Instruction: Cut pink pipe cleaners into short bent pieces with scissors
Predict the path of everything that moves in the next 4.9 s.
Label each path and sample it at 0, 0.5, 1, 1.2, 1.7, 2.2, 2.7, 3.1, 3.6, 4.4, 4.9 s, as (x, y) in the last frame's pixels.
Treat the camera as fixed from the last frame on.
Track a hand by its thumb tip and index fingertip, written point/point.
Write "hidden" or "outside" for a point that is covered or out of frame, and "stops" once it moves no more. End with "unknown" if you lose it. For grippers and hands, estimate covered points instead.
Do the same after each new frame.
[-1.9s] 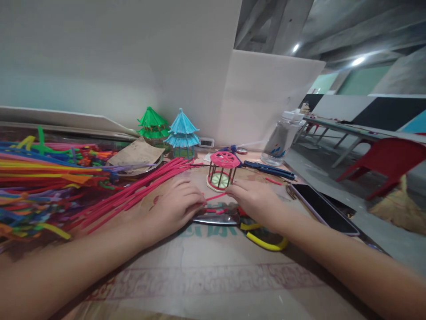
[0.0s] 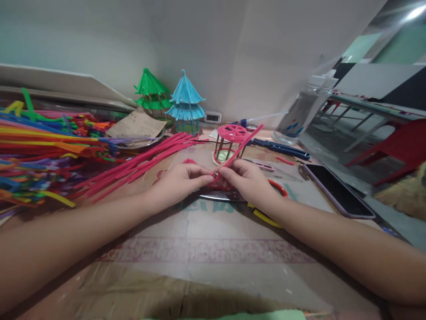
long pink pipe cleaner: (240, 148) (232, 148) (229, 149) (229, 148) (218, 145) (220, 146) (217, 159) (211, 147) (212, 148) (220, 147) (217, 146)
short pink pipe cleaner piece: (215, 176) (215, 186) (214, 187) (215, 187) hidden hidden hidden hidden (215, 190) stops
left hand: (214, 178)/(215, 182) (217, 181)/(216, 186) (216, 181)/(216, 186) (216, 183)/(217, 184) (217, 181)/(216, 185) (217, 183)/(217, 186) (212, 184)/(211, 186) (216, 183)/(214, 188) stops
right hand: (218, 169)/(217, 175) (217, 170)/(222, 174) (215, 172)/(222, 174) (217, 171)/(221, 174) (214, 173)/(217, 171) (213, 174)/(216, 176) (213, 181)/(215, 183) (212, 176)/(216, 178) stops

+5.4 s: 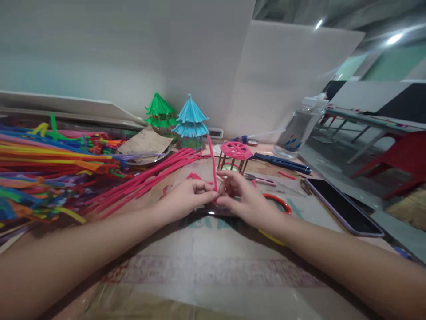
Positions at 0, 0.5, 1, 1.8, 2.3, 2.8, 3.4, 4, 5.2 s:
long pink pipe cleaner: (213, 161) (216, 164) (207, 158) (207, 153) (209, 158) (209, 158) (212, 156) (221, 160) (230, 162)
scissors with yellow and red handles: (260, 228) (260, 228) (260, 228) (260, 228) (253, 217) (252, 213) (251, 220) stops
short pink pipe cleaner piece: hidden hidden hidden hidden hidden hidden (214, 189) (218, 202) (217, 198)
left hand: (220, 195)/(215, 203) (220, 197)/(213, 206) (217, 189)/(215, 195) (217, 187)/(218, 194) (219, 187)/(218, 197) (218, 187)/(219, 196) (219, 192)/(221, 199) (221, 197)/(219, 206) (220, 194)/(224, 204)
right hand: (217, 201)/(216, 177) (214, 208)/(209, 190) (215, 194)/(212, 198) (222, 208)/(214, 205) (276, 222)/(254, 208) (264, 220)/(250, 204) (214, 208)/(206, 177) (214, 189)/(219, 190) (217, 187)/(218, 189)

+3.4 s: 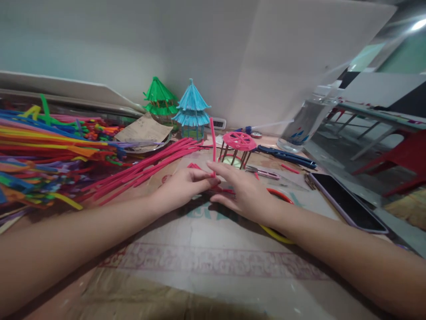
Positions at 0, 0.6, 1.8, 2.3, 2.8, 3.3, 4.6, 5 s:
long pink pipe cleaner: (214, 144) (223, 148) (233, 151) (236, 150) (233, 152) (232, 150) (233, 148) (236, 148)
short pink pipe cleaner piece: (214, 179) (218, 192) (217, 188) (218, 186) (218, 186) (216, 180) (218, 184) (219, 185)
left hand: (220, 181)/(222, 189) (221, 187)/(219, 196) (220, 183)/(224, 194) (222, 196)/(228, 189) (223, 194)/(219, 197) (220, 187)/(221, 195) (221, 194)/(218, 199) (217, 188)/(222, 195)
right hand: (213, 197)/(206, 165) (215, 178)/(220, 180) (217, 177)/(219, 179) (220, 174)/(222, 178) (218, 176)/(222, 180) (216, 179)/(217, 181) (216, 181)/(219, 185) (219, 177)/(221, 181)

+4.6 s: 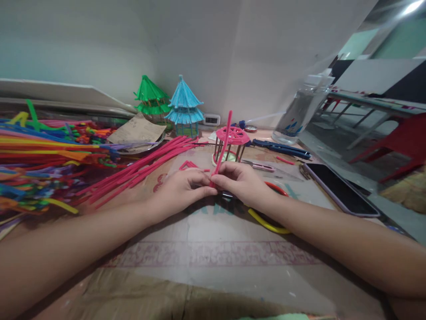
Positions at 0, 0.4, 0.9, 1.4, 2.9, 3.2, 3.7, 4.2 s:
long pink pipe cleaner: (225, 143) (228, 143) (220, 142) (228, 145) (214, 143) (200, 132) (201, 133) (203, 136)
scissors with yellow and red handles: (248, 205) (248, 205) (248, 205) (248, 205) (254, 200) (259, 197) (268, 185) (270, 188)
short pink pipe cleaner piece: (212, 180) (214, 180) (211, 176) (213, 179) (209, 168) (200, 159) (201, 159) (202, 163)
left hand: (216, 190)/(214, 195) (212, 184)/(217, 191) (215, 182)/(217, 190) (215, 185)/(217, 193) (216, 172)/(213, 185) (210, 162)/(209, 173) (216, 165)/(209, 172) (216, 172)/(209, 176)
right hand: (210, 177)/(214, 181) (213, 173)/(216, 177) (212, 175)/(209, 178) (211, 177)/(213, 178) (275, 212)/(246, 193) (277, 213)/(245, 186) (264, 209)/(256, 181) (265, 214)/(255, 188)

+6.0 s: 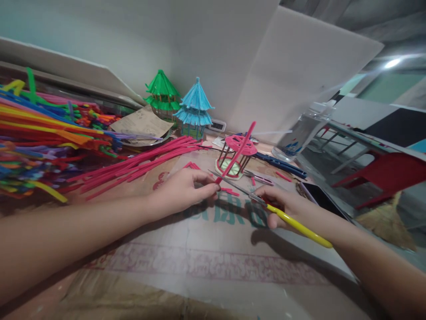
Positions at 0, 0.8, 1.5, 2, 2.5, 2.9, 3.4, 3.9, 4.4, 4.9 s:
long pink pipe cleaner: (238, 152) (240, 189) (240, 189) (240, 189) (224, 185) (221, 180) (222, 182) (216, 190) (217, 188) (240, 165)
scissors with yellow and red handles: hidden (262, 204) (259, 212) (258, 217) stops
short pink pipe cleaner piece: (218, 181) (217, 181) (209, 174) (214, 177) (216, 177) (215, 178) (215, 180) (213, 174) stops
left hand: (220, 187)/(218, 199) (222, 187)/(217, 199) (207, 174)/(208, 176) (214, 179)/(214, 181) (217, 179)/(216, 183) (221, 180)/(218, 191) (220, 185)/(215, 191) (215, 172)/(211, 178) (215, 172)/(210, 177) (217, 175)/(214, 180)

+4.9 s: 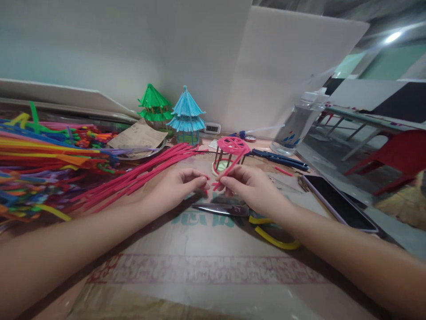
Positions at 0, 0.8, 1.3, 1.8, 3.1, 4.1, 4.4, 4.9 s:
long pink pipe cleaner: (231, 166) (223, 169) (209, 164) (212, 166) (212, 164) (209, 161) (199, 153) (210, 161)
scissors with yellow and red handles: (250, 215) (250, 215) (250, 215) (250, 215) (250, 215) (260, 214) (262, 213) (275, 182)
short pink pipe cleaner piece: (207, 179) (213, 190) (208, 183) (211, 186) (210, 184) (208, 181) (201, 171) (209, 181)
left hand: (210, 179)/(208, 184) (216, 195)/(217, 199) (214, 184)/(211, 189) (215, 190)/(212, 196) (215, 190)/(211, 194) (215, 185)/(210, 188) (208, 175)/(207, 181) (213, 185)/(209, 190)
right hand: (221, 179)/(219, 184) (213, 186)/(218, 189) (210, 194)/(216, 189) (209, 201)/(217, 195) (211, 202)/(217, 194) unknown

